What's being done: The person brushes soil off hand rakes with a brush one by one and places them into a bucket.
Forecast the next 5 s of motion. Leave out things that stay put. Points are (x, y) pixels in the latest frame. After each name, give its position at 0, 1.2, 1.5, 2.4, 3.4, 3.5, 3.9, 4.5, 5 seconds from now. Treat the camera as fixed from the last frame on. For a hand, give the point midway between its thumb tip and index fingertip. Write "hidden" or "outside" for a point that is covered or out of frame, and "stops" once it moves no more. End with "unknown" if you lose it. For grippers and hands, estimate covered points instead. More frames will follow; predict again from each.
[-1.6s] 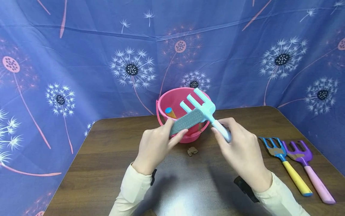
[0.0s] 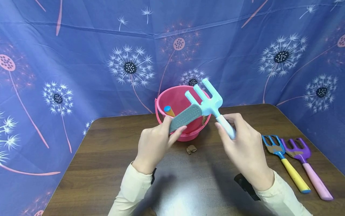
gray-blue scrubbing brush: (184, 118) (187, 120) (186, 121) (179, 113) (188, 119) (192, 123) (191, 121) (175, 111) (188, 118)
light blue hand rake with pale handle: (215, 112) (210, 114) (207, 118) (203, 122) (203, 121) (205, 122) (204, 124) (196, 127) (199, 126)
left hand: (181, 128) (182, 131) (183, 130) (177, 124) (185, 131) (187, 135) (188, 132) (172, 122) (186, 129)
right hand: (225, 122) (219, 125) (215, 129) (209, 133) (209, 132) (209, 133) (206, 136) (203, 140) (203, 138)

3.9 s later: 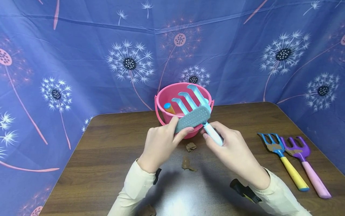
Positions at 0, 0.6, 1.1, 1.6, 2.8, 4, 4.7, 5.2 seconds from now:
gray-blue scrubbing brush: (191, 119) (175, 109) (188, 116) (174, 109) (182, 115) (190, 125) (185, 121) (189, 123)
light blue hand rake with pale handle: (205, 122) (196, 125) (200, 124) (194, 126) (203, 115) (211, 112) (209, 113) (207, 115)
left hand: (188, 130) (172, 120) (186, 128) (170, 121) (179, 129) (184, 137) (181, 134) (184, 136)
right hand: (207, 134) (203, 138) (204, 137) (198, 140) (212, 126) (218, 122) (218, 124) (216, 126)

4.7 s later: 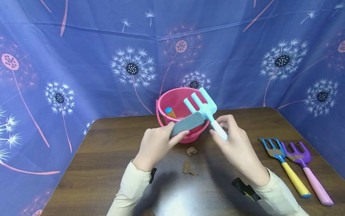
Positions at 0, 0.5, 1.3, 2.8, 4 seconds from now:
gray-blue scrubbing brush: (187, 124) (190, 126) (186, 121) (180, 117) (159, 108)
light blue hand rake with pale handle: (210, 117) (208, 119) (201, 121) (197, 124) (190, 111)
left hand: (182, 137) (185, 139) (183, 135) (176, 131) (158, 119)
right hand: (218, 127) (216, 129) (212, 133) (206, 135) (205, 115)

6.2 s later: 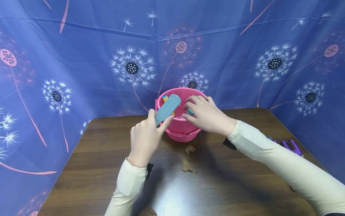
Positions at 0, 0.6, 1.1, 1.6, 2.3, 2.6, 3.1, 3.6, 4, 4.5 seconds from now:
gray-blue scrubbing brush: (167, 109) (172, 113) (174, 115) (176, 116) (179, 114) (179, 115) (177, 114) (174, 113) (176, 115) (182, 121)
blue hand rake with yellow handle: (271, 139) (271, 139) (283, 158) (286, 158) (288, 130) (235, 120) (209, 114) (210, 114) (212, 113) (213, 113)
left hand: (166, 121) (170, 123) (171, 125) (173, 126) (176, 125) (176, 125) (176, 124) (173, 122) (173, 125) (178, 129)
right hand: (188, 114) (266, 144) (287, 167) (288, 162) (251, 134) (226, 128) (208, 124) stops

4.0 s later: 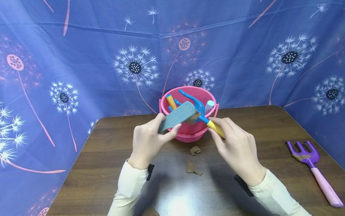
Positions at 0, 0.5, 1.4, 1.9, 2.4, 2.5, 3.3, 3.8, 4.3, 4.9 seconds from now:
gray-blue scrubbing brush: (177, 117) (183, 123) (178, 116) (178, 115) (183, 119) (179, 116) (183, 117) (179, 114) (175, 113) (182, 117)
blue hand rake with yellow handle: (206, 121) (207, 121) (211, 120) (212, 120) (214, 117) (213, 118) (216, 117) (217, 115) (218, 114) (220, 113)
right hand: (213, 126) (214, 127) (217, 125) (218, 125) (220, 122) (220, 123) (222, 122) (224, 121) stops

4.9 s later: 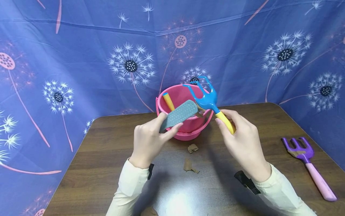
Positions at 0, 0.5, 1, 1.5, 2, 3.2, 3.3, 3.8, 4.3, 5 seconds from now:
gray-blue scrubbing brush: (178, 116) (179, 116) (176, 113) (190, 122) (183, 115) (180, 113) (178, 111) (168, 107) (189, 117) (170, 107)
blue hand rake with yellow handle: (216, 111) (213, 114) (206, 120) (206, 124) (202, 125) (200, 127) (199, 127) (197, 128) (203, 124) (198, 127)
left hand: (177, 125) (178, 124) (174, 124) (187, 130) (181, 126) (177, 124) (175, 122) (167, 117) (188, 127) (167, 118)
right hand: (223, 117) (219, 120) (210, 127) (209, 132) (204, 131) (202, 136) (201, 137) (201, 136) (206, 130) (201, 135)

